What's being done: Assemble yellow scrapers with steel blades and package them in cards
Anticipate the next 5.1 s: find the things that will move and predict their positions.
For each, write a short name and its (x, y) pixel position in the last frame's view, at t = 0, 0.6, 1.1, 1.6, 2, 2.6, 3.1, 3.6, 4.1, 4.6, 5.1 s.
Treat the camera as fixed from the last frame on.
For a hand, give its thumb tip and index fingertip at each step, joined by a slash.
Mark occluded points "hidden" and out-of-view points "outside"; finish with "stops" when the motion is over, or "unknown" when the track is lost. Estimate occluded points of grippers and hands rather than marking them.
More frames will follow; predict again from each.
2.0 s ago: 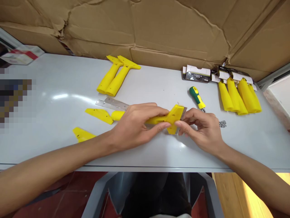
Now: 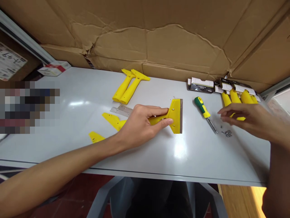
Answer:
yellow scraper with steel blade: (159, 119) (141, 117) (144, 118) (142, 118) (143, 120) (143, 121) (140, 117) (138, 118) (138, 120) (151, 125) (154, 125)
small metal screw: (219, 113) (180, 122) (182, 130) (178, 127) (180, 128) (178, 129) (175, 126) hidden hidden hidden hidden
left hand: (172, 119)/(174, 118) (173, 125)/(172, 124) (172, 130)/(172, 126) (172, 128)/(172, 125) (173, 126)/(172, 124) (173, 127)/(170, 127) (171, 121)/(169, 124) (166, 121)/(171, 122) (175, 127)/(173, 122) (174, 127)/(167, 133) (173, 128)/(174, 123)
right hand: (220, 118)/(218, 117) (182, 123)/(181, 117) (186, 132)/(182, 130) (184, 130)/(175, 133) (185, 132)/(176, 134) (183, 132)/(176, 134) (185, 130)/(174, 130) (184, 129)/(177, 125) (184, 130)/(184, 121) (180, 128)/(185, 118) (178, 128)/(183, 118)

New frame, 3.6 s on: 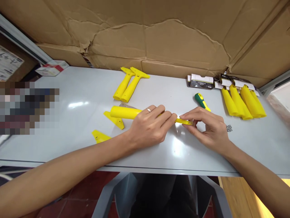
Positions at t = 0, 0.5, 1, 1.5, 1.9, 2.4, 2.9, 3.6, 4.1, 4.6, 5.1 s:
yellow scraper with steel blade: (140, 115) (140, 117) (153, 122) (156, 122) (159, 122) (156, 119) (157, 121) (155, 120) (150, 105) (147, 110) (153, 112)
left hand: (168, 118)/(173, 118) (177, 123)/(174, 118) (175, 123)/(169, 129) (175, 124)/(175, 120) (175, 121)/(173, 118) (172, 118)/(171, 116) (175, 120)/(174, 117) (172, 118)/(174, 115) (165, 102)/(167, 98) (165, 106)/(166, 103) (170, 109)/(169, 105)
right hand: (186, 124)/(179, 121) (186, 125)/(185, 116) (182, 124)/(186, 114) (180, 124)/(184, 114) (183, 121)/(184, 115) (223, 126)/(223, 127) (218, 121)/(219, 122) (218, 121)/(219, 124) (216, 112)/(213, 122) (246, 108)/(244, 113) (218, 121)/(216, 121)

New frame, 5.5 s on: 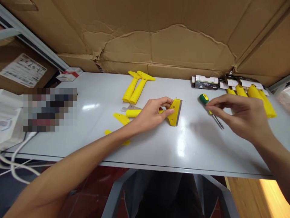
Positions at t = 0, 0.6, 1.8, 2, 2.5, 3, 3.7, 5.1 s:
yellow scraper with steel blade: (159, 113) (162, 121) (163, 125) (163, 125) (163, 124) (165, 124) (160, 123) (155, 120)
green and yellow screwdriver: (209, 107) (209, 107) (209, 107) (209, 107) (209, 107) (209, 107) (209, 107) (202, 107)
small metal screw: (206, 107) (178, 117) (180, 120) (180, 121) (181, 119) hidden hidden hidden
left hand: (175, 110)/(175, 108) (180, 118)/(181, 117) (182, 122)/(184, 123) (181, 122)/(183, 123) (181, 121)/(182, 119) (185, 122)/(181, 119) (181, 120)/(176, 120) (180, 135)/(172, 139)
right hand: (208, 108)/(208, 108) (181, 117)/(177, 119) (180, 121)/(179, 118) (181, 120)/(180, 120) (180, 121)/(183, 110) (177, 120)/(182, 117) (209, 101)/(214, 93) (196, 110)/(207, 85)

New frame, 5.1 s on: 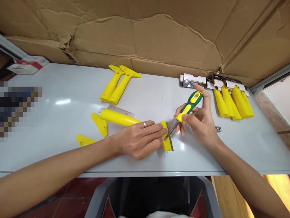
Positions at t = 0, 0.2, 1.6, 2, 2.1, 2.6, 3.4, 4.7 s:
yellow scraper with steel blade: (136, 124) (137, 124) (139, 119) (139, 119) (138, 118) (136, 121) (135, 122) (139, 121)
green and yellow screwdriver: (185, 111) (186, 111) hidden hidden hidden hidden (192, 107) (196, 108)
left hand: (162, 140)/(155, 143) (164, 141)/(156, 143) (167, 130)/(162, 131) (168, 130)/(160, 130) (168, 130)/(161, 131) (166, 132)/(161, 132) (166, 133)/(160, 133) (168, 133)/(162, 135)

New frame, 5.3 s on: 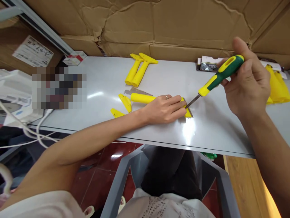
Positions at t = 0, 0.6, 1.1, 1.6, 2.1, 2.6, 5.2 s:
yellow scraper with steel blade: (156, 101) (159, 102) (158, 104) (159, 103) (161, 104) (161, 104) (178, 90)
green and yellow screwdriver: (215, 81) (213, 84) (199, 81) (210, 80) (210, 83) (236, 71) (214, 95)
left hand: (184, 108)/(177, 112) (185, 111)/(179, 113) (186, 114)/(180, 113) (186, 112)/(179, 112) (188, 115)/(181, 115) (187, 111)/(185, 110) unknown
right hand: (237, 71)/(235, 45) (225, 73)/(224, 48) (196, 75)/(194, 55) (215, 72)/(210, 50) (211, 77)/(218, 50) (250, 42)/(246, 36) unknown

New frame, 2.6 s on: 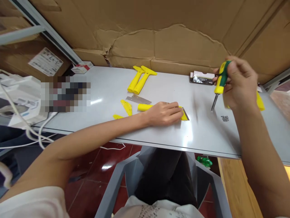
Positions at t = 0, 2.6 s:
yellow scraper with steel blade: (159, 110) (174, 98)
green and yellow screwdriver: (220, 84) (206, 103)

